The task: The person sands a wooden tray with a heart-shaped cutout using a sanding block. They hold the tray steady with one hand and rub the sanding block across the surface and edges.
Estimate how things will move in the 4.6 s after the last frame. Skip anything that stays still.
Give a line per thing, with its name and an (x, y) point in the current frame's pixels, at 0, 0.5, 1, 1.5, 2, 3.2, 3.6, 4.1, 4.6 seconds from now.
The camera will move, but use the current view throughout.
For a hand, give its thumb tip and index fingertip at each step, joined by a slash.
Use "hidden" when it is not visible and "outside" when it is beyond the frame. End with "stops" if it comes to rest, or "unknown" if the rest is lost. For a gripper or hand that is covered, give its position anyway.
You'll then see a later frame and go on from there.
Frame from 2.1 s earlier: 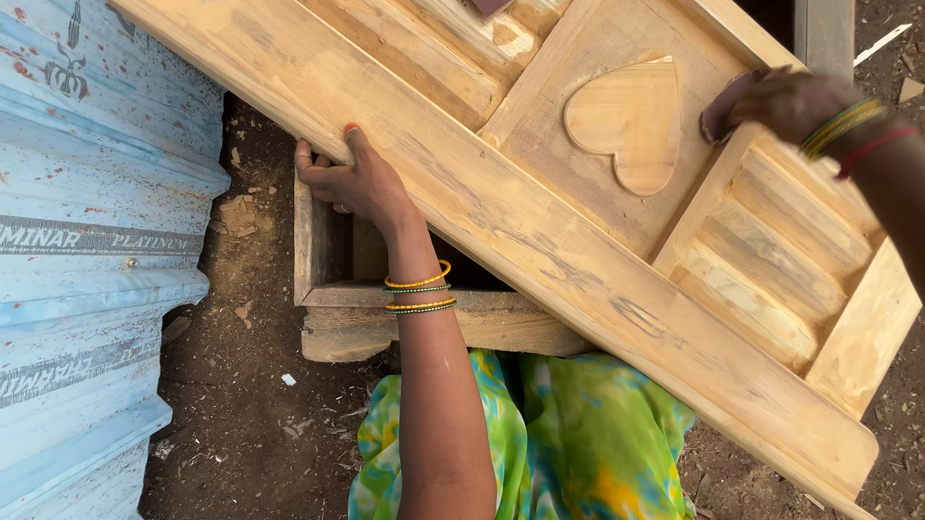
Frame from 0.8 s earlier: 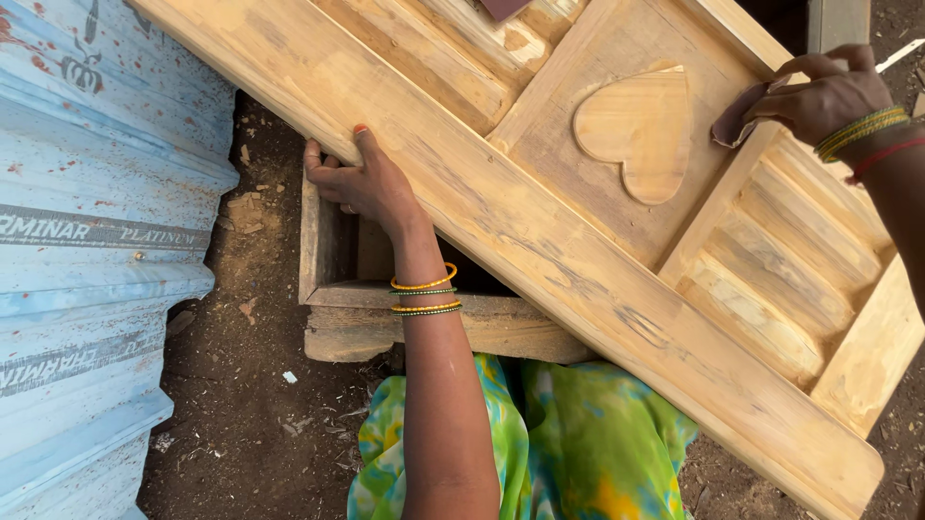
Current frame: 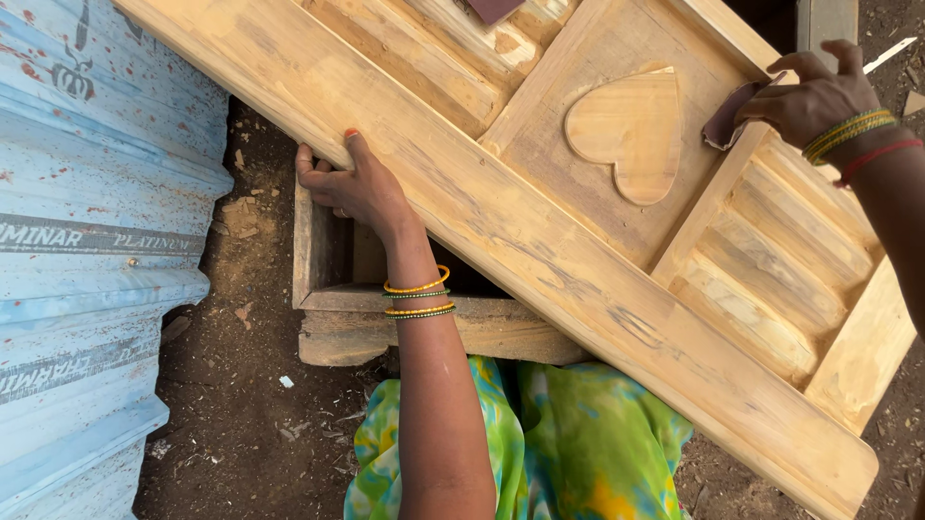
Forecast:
wooden panel with carved heart: (558, 152) (551, 136) (557, 147) (553, 145) (559, 147) (562, 145) (595, 134) (593, 165) (587, 194)
small folded maroon sandpaper: (727, 118) (668, 213) (724, 150) (705, 158) (688, 199) (668, 333) (671, 339) (677, 360) (701, 381)
left hand: (352, 132)/(306, 146) (346, 124)/(299, 140) (354, 122)/(308, 135) (354, 120)/(307, 135) (358, 119)/(309, 135) (386, 104)/(341, 143) (382, 95)/(355, 120) (375, 125)/(353, 134) (373, 157)/(344, 181)
right hand: (753, 121)/(736, 121) (693, 246)/(673, 232) (731, 166)/(733, 161) (707, 178)/(708, 169) (696, 225)/(693, 202) (684, 362)/(679, 339) (682, 371)/(684, 346) (687, 393)/(694, 367) (715, 409)/(719, 387)

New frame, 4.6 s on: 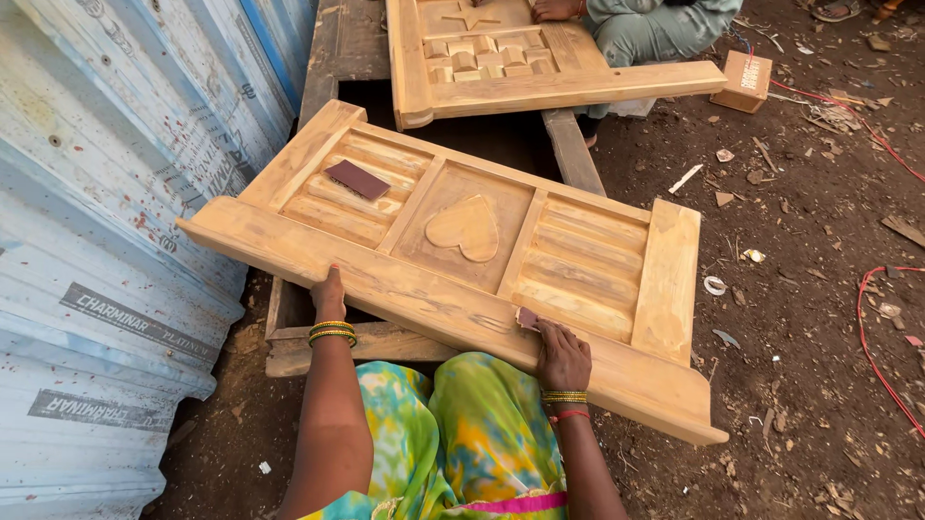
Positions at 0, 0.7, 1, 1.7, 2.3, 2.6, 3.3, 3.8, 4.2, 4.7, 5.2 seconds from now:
wooden panel with carved heart: (441, 241) (439, 237) (437, 237) (427, 242) (429, 242) (427, 244) (445, 242) (410, 234) (390, 236) stops
small folded maroon sandpaper: (529, 319) (536, 314) (535, 312) (543, 318) (562, 316) (558, 318) (580, 308) (578, 301) (552, 262) (529, 198) (544, 191)
left hand: (337, 256)/(327, 280) (339, 264)/(326, 292) (322, 271)/(288, 280) (334, 259)/(312, 248) (328, 256)/(314, 245) (326, 256)/(313, 246) (356, 230)/(347, 227) (271, 245)/(247, 251) (285, 240)/(259, 243) (287, 242)/(262, 245) (289, 245)/(262, 253)
right hand: (546, 335)/(541, 320) (554, 334)/(548, 316) (555, 331)/(548, 315) (551, 330)/(556, 321) (565, 327)/(577, 327) (564, 329)/(574, 316) (571, 321)/(589, 334) (569, 315)/(593, 302) (544, 279)/(562, 254) (526, 198)/(545, 196) (541, 189)/(554, 192)

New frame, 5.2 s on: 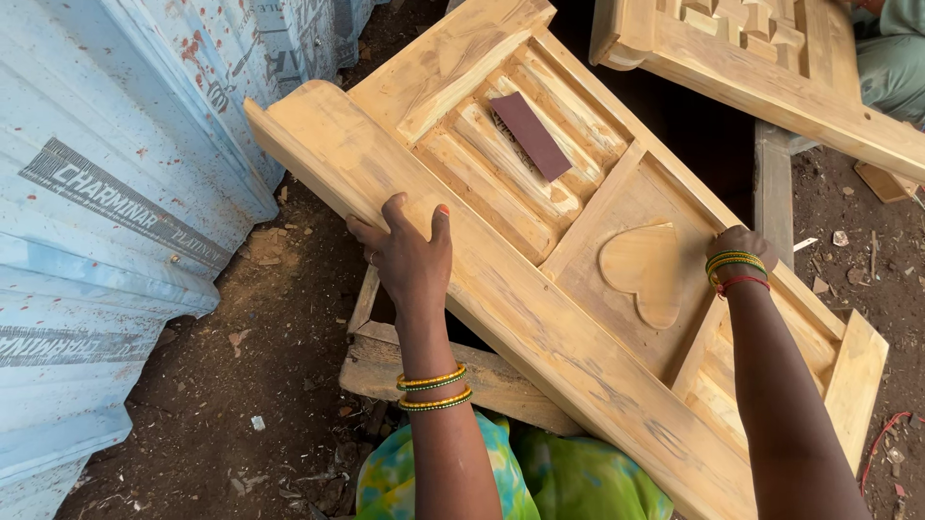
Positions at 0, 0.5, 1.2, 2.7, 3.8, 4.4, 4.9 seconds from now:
small folded maroon sandpaper: (718, 241) (718, 238) (652, 167) (736, 245) (723, 244) (697, 208) (767, 248)
right hand: (719, 239)/(728, 248) (725, 243)/(738, 242) (661, 187)/(667, 177) (734, 240)/(741, 241) (728, 248)/(732, 241) (693, 219)/(697, 211) (759, 250)/(779, 258)

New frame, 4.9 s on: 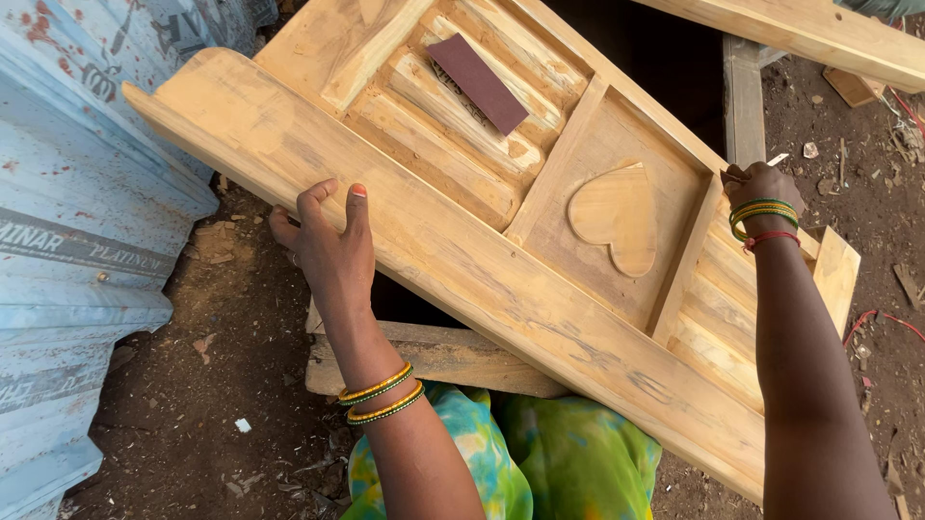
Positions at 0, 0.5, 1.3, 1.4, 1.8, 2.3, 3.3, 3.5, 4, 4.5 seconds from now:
small folded maroon sandpaper: (728, 178) (703, 169) (713, 172) (703, 161) (715, 169) (706, 164) (728, 203) (700, 175) (697, 167) (705, 160)
right hand: (721, 182)/(741, 187) (703, 176)/(714, 177) (706, 176)/(717, 176) (714, 169)/(720, 169) (713, 174)/(716, 176) (713, 170)/(719, 169) (735, 222)/(738, 221) (707, 178)/(706, 183) (707, 171)/(723, 167) (706, 168)/(721, 171)

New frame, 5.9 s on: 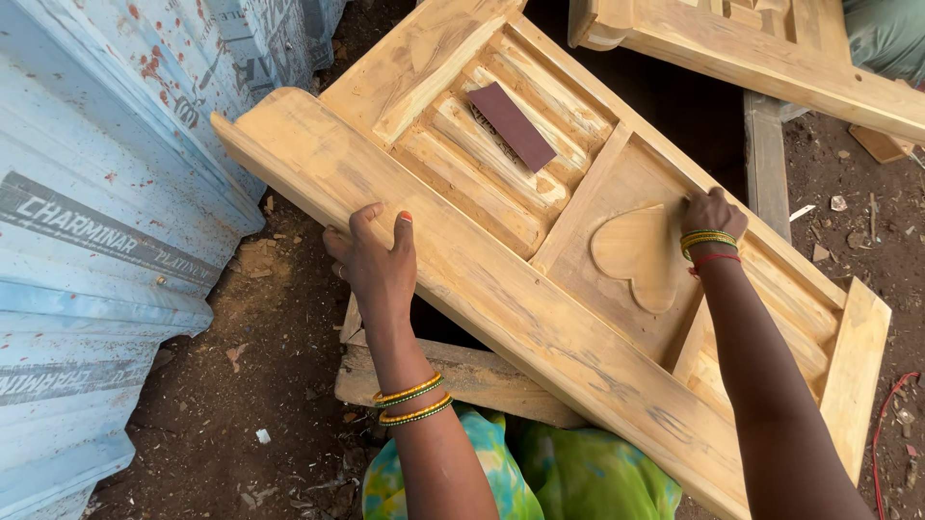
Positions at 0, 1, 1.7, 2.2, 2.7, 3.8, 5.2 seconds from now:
small folded maroon sandpaper: (691, 201) (614, 192) (621, 175) (621, 176) (565, 269) (573, 302) (609, 150)
right hand: (696, 208)/(698, 207) (625, 197)/(614, 193) (632, 183)/(623, 182) (638, 174)/(626, 170) (592, 270)/(572, 262) (583, 312)/(584, 302) (623, 158)/(614, 155)

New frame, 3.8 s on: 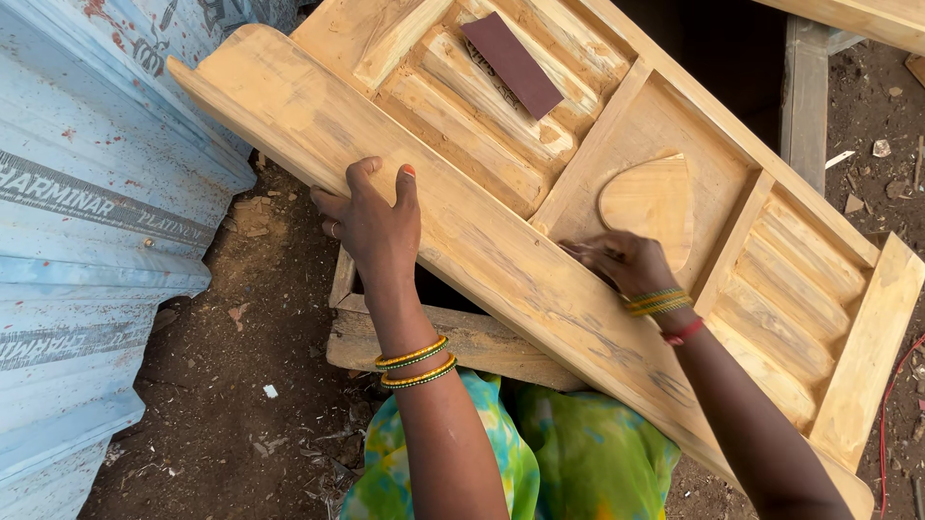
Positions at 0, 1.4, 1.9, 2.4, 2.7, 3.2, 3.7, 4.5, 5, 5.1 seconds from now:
small folded maroon sandpaper: (578, 251) (621, 80) (574, 148) (652, 28) (636, 55) (709, 83) (630, 34) (666, 64) (637, 78) (633, 84)
right hand: (589, 261)/(590, 251) (637, 89)/(627, 86) (583, 150)/(584, 158) (660, 25)/(666, 33) (640, 62)/(642, 66) (720, 85)/(711, 73) (626, 27)/(625, 16) (674, 82)/(669, 81) (645, 81)/(639, 79) (659, 78)/(648, 78)

